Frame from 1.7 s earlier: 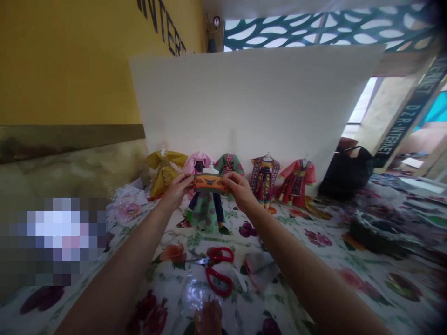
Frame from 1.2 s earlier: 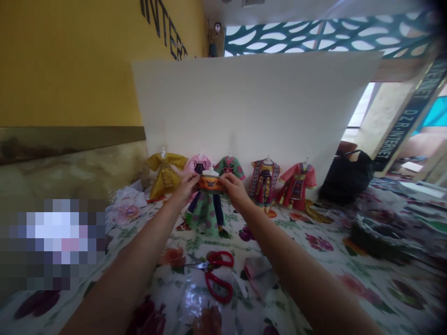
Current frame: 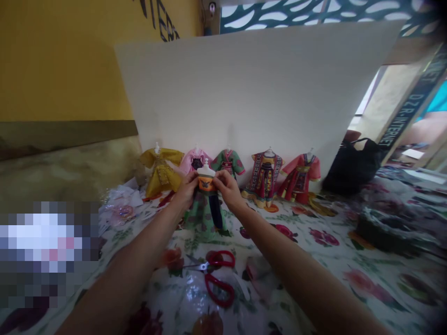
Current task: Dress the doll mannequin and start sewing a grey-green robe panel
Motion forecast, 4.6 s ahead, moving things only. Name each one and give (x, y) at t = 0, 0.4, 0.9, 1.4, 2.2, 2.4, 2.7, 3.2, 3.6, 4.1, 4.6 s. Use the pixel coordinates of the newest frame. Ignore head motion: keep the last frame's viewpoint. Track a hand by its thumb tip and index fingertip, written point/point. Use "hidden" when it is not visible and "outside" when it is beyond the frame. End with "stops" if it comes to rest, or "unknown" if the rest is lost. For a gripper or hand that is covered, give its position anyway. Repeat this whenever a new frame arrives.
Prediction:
orange fabric bodice band: (206, 183) (206, 184) (207, 183) (204, 185) (204, 188) (203, 189) (203, 190) (204, 189) (204, 190) (206, 190) (204, 193)
doll mannequin with green floral skirt: (204, 205) (204, 205) (206, 206) (203, 207) (203, 211) (203, 212) (203, 212) (203, 212) (203, 213) (203, 214) (202, 222)
left hand: (205, 178)/(203, 174) (205, 177)/(204, 174) (204, 176)/(203, 175) (206, 179)/(203, 174) (207, 180)/(203, 175) (207, 181)/(203, 176) (206, 181)/(203, 177) (205, 179)/(202, 177) (191, 175)/(197, 179) (208, 188)/(201, 171) (203, 180)/(199, 174)
right hand: (212, 178)/(216, 180) (213, 182)/(214, 176) (217, 176)/(220, 179) (212, 180)/(216, 180) (211, 184)/(215, 184) (211, 185)/(214, 184) (210, 185)/(213, 184) (210, 186)/(213, 185) (211, 187)/(214, 185) (211, 186)/(214, 186) (209, 188)/(212, 189)

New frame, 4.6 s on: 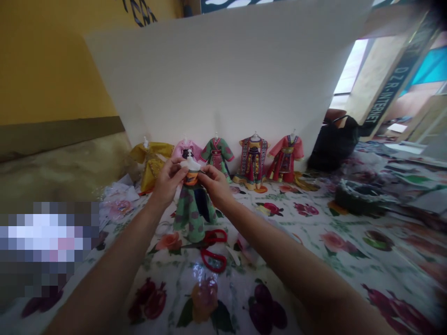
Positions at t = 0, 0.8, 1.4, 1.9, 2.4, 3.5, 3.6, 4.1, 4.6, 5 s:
orange fabric bodice band: (191, 179) (180, 209) (160, 229) (224, 306) (204, 243) (202, 243) (197, 243) (191, 249) stops
doll mannequin with green floral skirt: (192, 205) (187, 250) (164, 280) outside (218, 302) (212, 301) (211, 301) (212, 304) (213, 308) (213, 308)
red-handled scissors: (210, 248) (210, 248) (210, 248) (210, 248) (210, 248) (210, 248) (210, 248) (210, 248) (209, 223) (216, 212)
left hand: (189, 167)/(185, 162) (176, 184)/(181, 177) (159, 192)/(167, 190) unknown
right hand: (196, 174)/(199, 175) (190, 206)/(197, 206) (172, 228)/(178, 227) (243, 301)/(250, 308) (206, 237)/(209, 240) (211, 228)/(208, 231) (211, 230)/(209, 232) (212, 249)/(211, 246) (213, 229)/(215, 225) (212, 242)/(210, 240)

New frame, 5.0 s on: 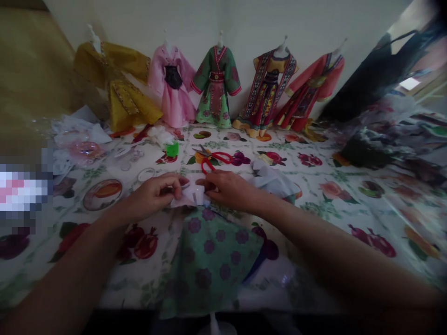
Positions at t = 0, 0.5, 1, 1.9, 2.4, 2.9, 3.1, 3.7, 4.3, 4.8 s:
orange fabric bodice band: (184, 197) (187, 199) (189, 203) (190, 202) (190, 202) (194, 204) (194, 204) (194, 200) (193, 202) (193, 203)
doll mannequin with green floral skirt: (208, 248) (209, 255) (211, 260) (209, 260) (207, 258) stops
left hand: (172, 196)/(177, 199) (176, 200)/(178, 204) (177, 202)/(177, 204) (177, 205)/(183, 209) (179, 198)/(180, 200) (188, 199)/(192, 193) (192, 196)/(192, 192) (196, 202)/(198, 188) (203, 211)/(203, 195) (191, 195)/(192, 190)
right hand: (208, 190)/(204, 188) (205, 192)/(198, 190) (204, 203)/(197, 200) (212, 205)/(216, 207) (209, 202)/(215, 202) (210, 203)/(215, 207) (212, 204)/(216, 206) (208, 203)/(212, 205) stops

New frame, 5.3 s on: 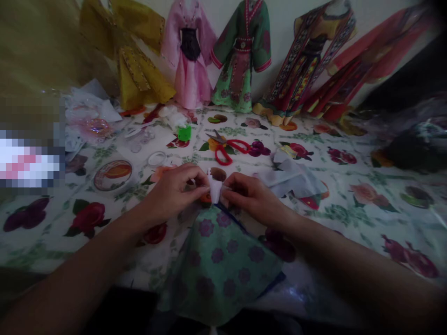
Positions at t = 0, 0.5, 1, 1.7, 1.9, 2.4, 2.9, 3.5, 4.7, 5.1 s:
orange fabric bodice band: (206, 196) (207, 195) (202, 185) (207, 192) (209, 191) (210, 195) (212, 195) (216, 192) (217, 189) (210, 191)
doll mannequin with green floral skirt: (217, 252) (217, 251) (218, 252) (218, 247) (219, 248) (219, 247) (222, 248) (224, 246) (225, 241) (224, 240)
left hand: (206, 187)/(208, 189) (207, 184)/(208, 186) (206, 187)/(205, 175) (202, 206)/(199, 208) (202, 206)/(202, 211) (206, 210)/(209, 213) (206, 207)/(208, 212) (206, 206)/(208, 210) (210, 201)/(213, 207) (198, 188)/(201, 185)
right hand: (221, 193)/(227, 196) (223, 194)/(227, 196) (223, 195)/(229, 194) (223, 197)/(227, 199) (221, 197)/(224, 198) (215, 197)/(213, 199) (220, 196)/(209, 196) (220, 196)/(219, 189) (222, 197)/(209, 188) (222, 197)/(210, 186)

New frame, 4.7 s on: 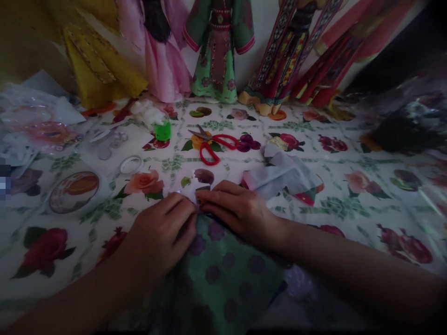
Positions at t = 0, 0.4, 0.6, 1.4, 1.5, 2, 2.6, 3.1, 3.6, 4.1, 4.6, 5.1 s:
orange fabric bodice band: (202, 198) (193, 202) stops
doll mannequin with green floral skirt: (214, 263) (213, 263) (211, 265) (207, 270) (205, 271) stops
left hand: (193, 215)/(199, 221) (178, 201)/(182, 196) (179, 195)/(183, 187) (187, 194)/(189, 195) (188, 193)/(189, 194) stops
right hand: (208, 207)/(192, 197) (208, 208)/(193, 196) (208, 207)/(193, 196) (206, 209)/(196, 198) (206, 209)/(194, 197) (204, 209)/(197, 190) (202, 206)/(200, 182) (205, 194)/(203, 189) (198, 198)/(201, 186) (212, 206)/(210, 206) (212, 203)/(211, 204) (207, 207)/(206, 211)

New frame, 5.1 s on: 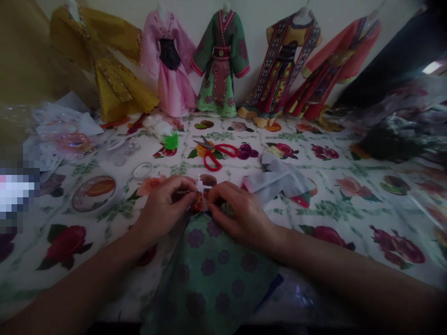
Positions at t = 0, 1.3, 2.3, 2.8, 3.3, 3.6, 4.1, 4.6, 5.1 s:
doll mannequin with green floral skirt: (209, 260) (209, 261) (212, 254) (211, 258) (210, 262) (208, 262) (202, 263) (199, 261) (198, 260)
left hand: (197, 193)/(196, 194) (198, 193)/(195, 195) (201, 190)/(199, 193) (205, 191)/(201, 194) (206, 191)/(204, 185) stops
right hand: (211, 205)/(211, 209) (212, 205)/(205, 201) (215, 220)/(205, 222) (213, 223)/(209, 229) (214, 224)/(207, 227) (215, 226)/(207, 227) (227, 243)/(208, 234) (207, 238)/(200, 229) (208, 241)/(199, 229)

